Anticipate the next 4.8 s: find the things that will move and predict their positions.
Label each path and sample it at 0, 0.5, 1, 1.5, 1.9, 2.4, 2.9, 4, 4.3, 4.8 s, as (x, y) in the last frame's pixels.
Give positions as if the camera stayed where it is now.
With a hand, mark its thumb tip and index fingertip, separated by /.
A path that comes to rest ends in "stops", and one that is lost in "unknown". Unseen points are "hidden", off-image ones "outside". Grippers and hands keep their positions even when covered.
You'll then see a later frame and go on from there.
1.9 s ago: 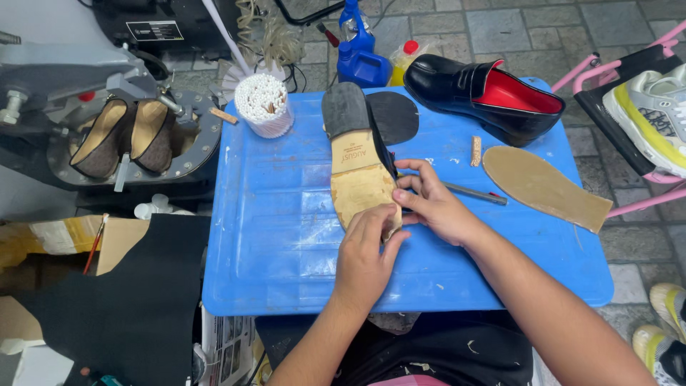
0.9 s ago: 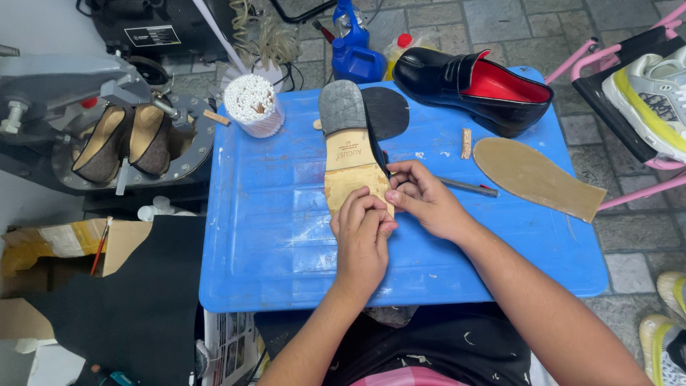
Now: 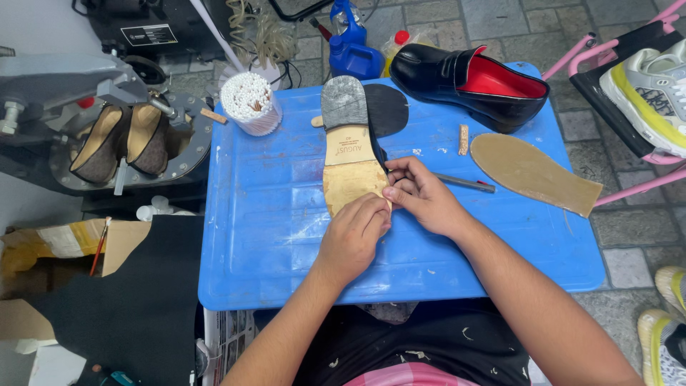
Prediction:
left hand: (390, 228)/(387, 213) (388, 221)/(380, 217) (394, 221)/(391, 212) (388, 226)/(395, 205) (397, 220)/(393, 212) (395, 222)/(402, 200) (395, 216)/(399, 206) (399, 221)/(400, 212) (394, 223)/(398, 213) (396, 223)/(413, 205)
right hand: (388, 192)/(385, 167) (392, 209)/(388, 196) (392, 221)/(395, 207) (407, 218)/(405, 210) (406, 214)/(405, 213) (408, 218)/(410, 212) (409, 214)/(412, 210) stops

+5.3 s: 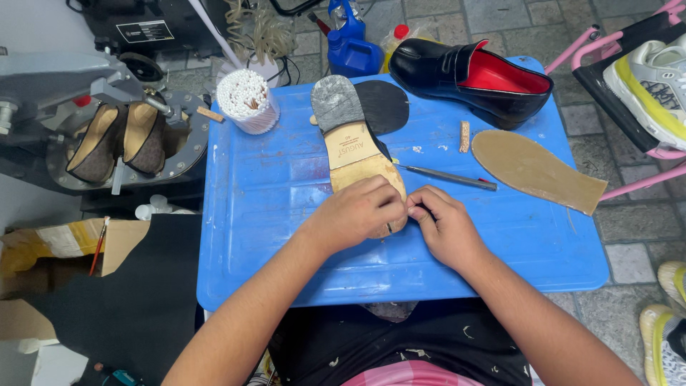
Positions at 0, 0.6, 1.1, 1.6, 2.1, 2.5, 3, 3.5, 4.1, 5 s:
left hand: (393, 219)/(402, 211) (400, 223)/(407, 212) (386, 220)/(391, 204) (400, 223)/(395, 213) (403, 231)/(394, 196) (398, 214)/(391, 210) (410, 235)/(398, 184) (410, 232)/(405, 188) (410, 233)/(407, 193) (405, 211)/(403, 202)
right hand: (411, 208)/(410, 204) (414, 209)/(411, 203) (412, 209)/(410, 205) (410, 210)/(409, 206) (410, 214)/(407, 202) (403, 222)/(399, 198) (408, 216)/(403, 205) (412, 210)/(413, 205) (418, 212)/(418, 208) (413, 195)/(405, 192)

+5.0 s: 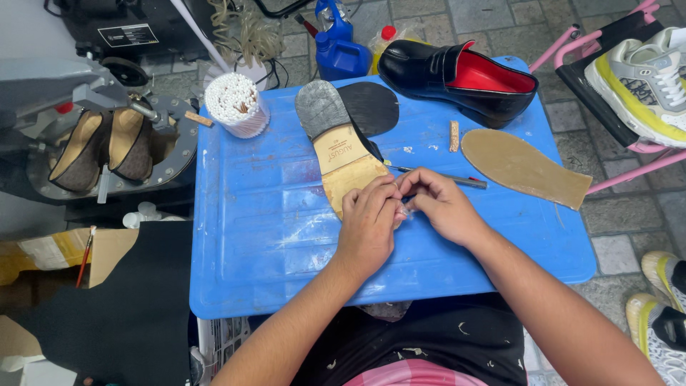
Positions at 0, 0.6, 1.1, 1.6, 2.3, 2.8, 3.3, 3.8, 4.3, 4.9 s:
left hand: (403, 213)/(401, 204) (401, 219)/(395, 212) (392, 221)/(386, 219) (343, 216)/(343, 209) (390, 219)/(390, 210) (389, 222)/(388, 217) (391, 229)/(390, 207) (391, 217)/(388, 210) (387, 213)/(384, 205) (386, 213)/(381, 209)
right hand: (410, 196)/(402, 193) (395, 183)/(392, 181) (392, 182)/(391, 178) (392, 183)/(389, 179) (392, 185)/(385, 177) (390, 189)/(387, 182) (390, 186)/(387, 180) (391, 186)/(388, 181) (401, 191)/(398, 183) (397, 222)/(391, 207)

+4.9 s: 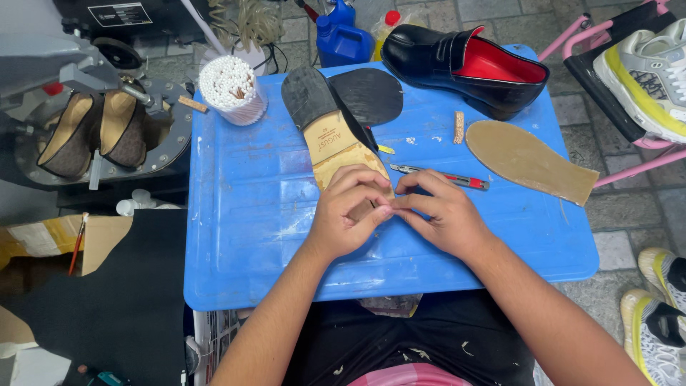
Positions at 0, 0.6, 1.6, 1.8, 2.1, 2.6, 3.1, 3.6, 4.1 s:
black loafer with tan sole and dark heel: (336, 144) (343, 142) (339, 142) (340, 143) (339, 141) (340, 139) (343, 137) (337, 140) (328, 157)
left hand: (386, 209)/(381, 205) (391, 220)/(391, 194) (398, 212)/(395, 203) (400, 213)/(393, 205) (394, 212)/(387, 209) (395, 218)/(393, 208) (398, 219)/(393, 202) (392, 209)/(386, 206) (394, 174)/(394, 155)
right hand: (397, 218)/(391, 203) (406, 211)/(405, 202) (404, 202)/(402, 188) (405, 203)/(403, 191) (403, 211)/(397, 196) (389, 232)/(397, 197) (383, 222)/(396, 193) (384, 220)/(396, 194) (411, 190)/(408, 172)

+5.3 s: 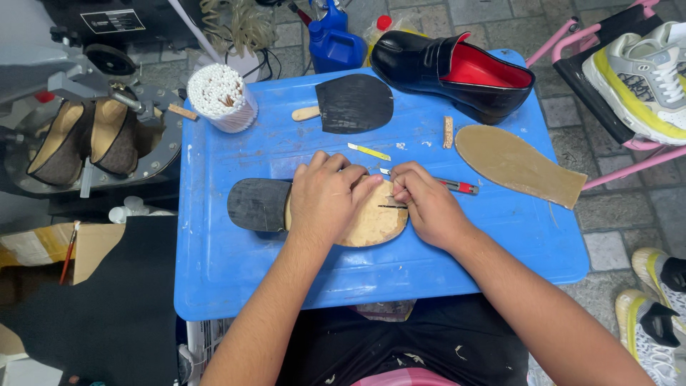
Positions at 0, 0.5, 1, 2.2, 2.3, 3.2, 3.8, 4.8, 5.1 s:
left hand: (380, 183)/(362, 176) (382, 183)/(364, 177) (382, 180)/(363, 175) (387, 179)/(366, 178) (386, 180)/(365, 177) (386, 179)/(366, 178) (401, 209)/(404, 187) (387, 216)/(390, 199) (393, 208)/(392, 199)
right hand: (407, 194)/(398, 189) (394, 205)/(395, 191) (401, 200)/(397, 193) (405, 203)/(401, 198) (401, 204)/(401, 196) (409, 205)/(403, 201) (411, 198)/(417, 184) (410, 203)/(416, 202) (410, 205)/(416, 201)

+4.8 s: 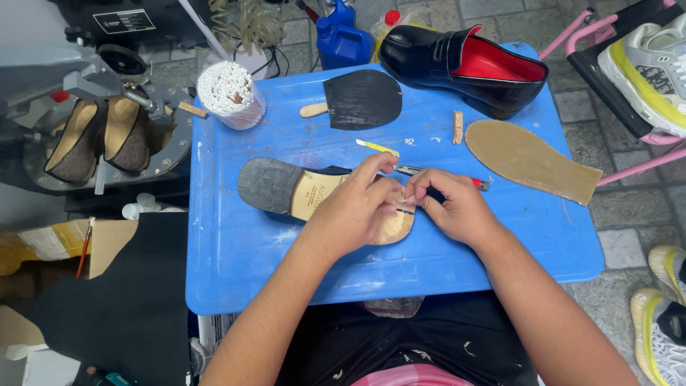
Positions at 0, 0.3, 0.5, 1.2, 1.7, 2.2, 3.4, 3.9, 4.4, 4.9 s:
left hand: (392, 212)/(395, 195) (399, 204)/(397, 194) (403, 203)/(402, 188) (399, 212)/(399, 194) (405, 204)/(402, 194) (373, 180)/(367, 175) (382, 168)/(363, 172) stops
right hand: (415, 199)/(421, 197) (415, 201)/(421, 197) (416, 201)/(421, 197) (413, 201)/(417, 193) (416, 199)/(419, 197) (402, 222)/(390, 195) (404, 211)/(410, 201) (413, 217)/(412, 207) (405, 215)/(408, 207) (407, 230)/(404, 192)

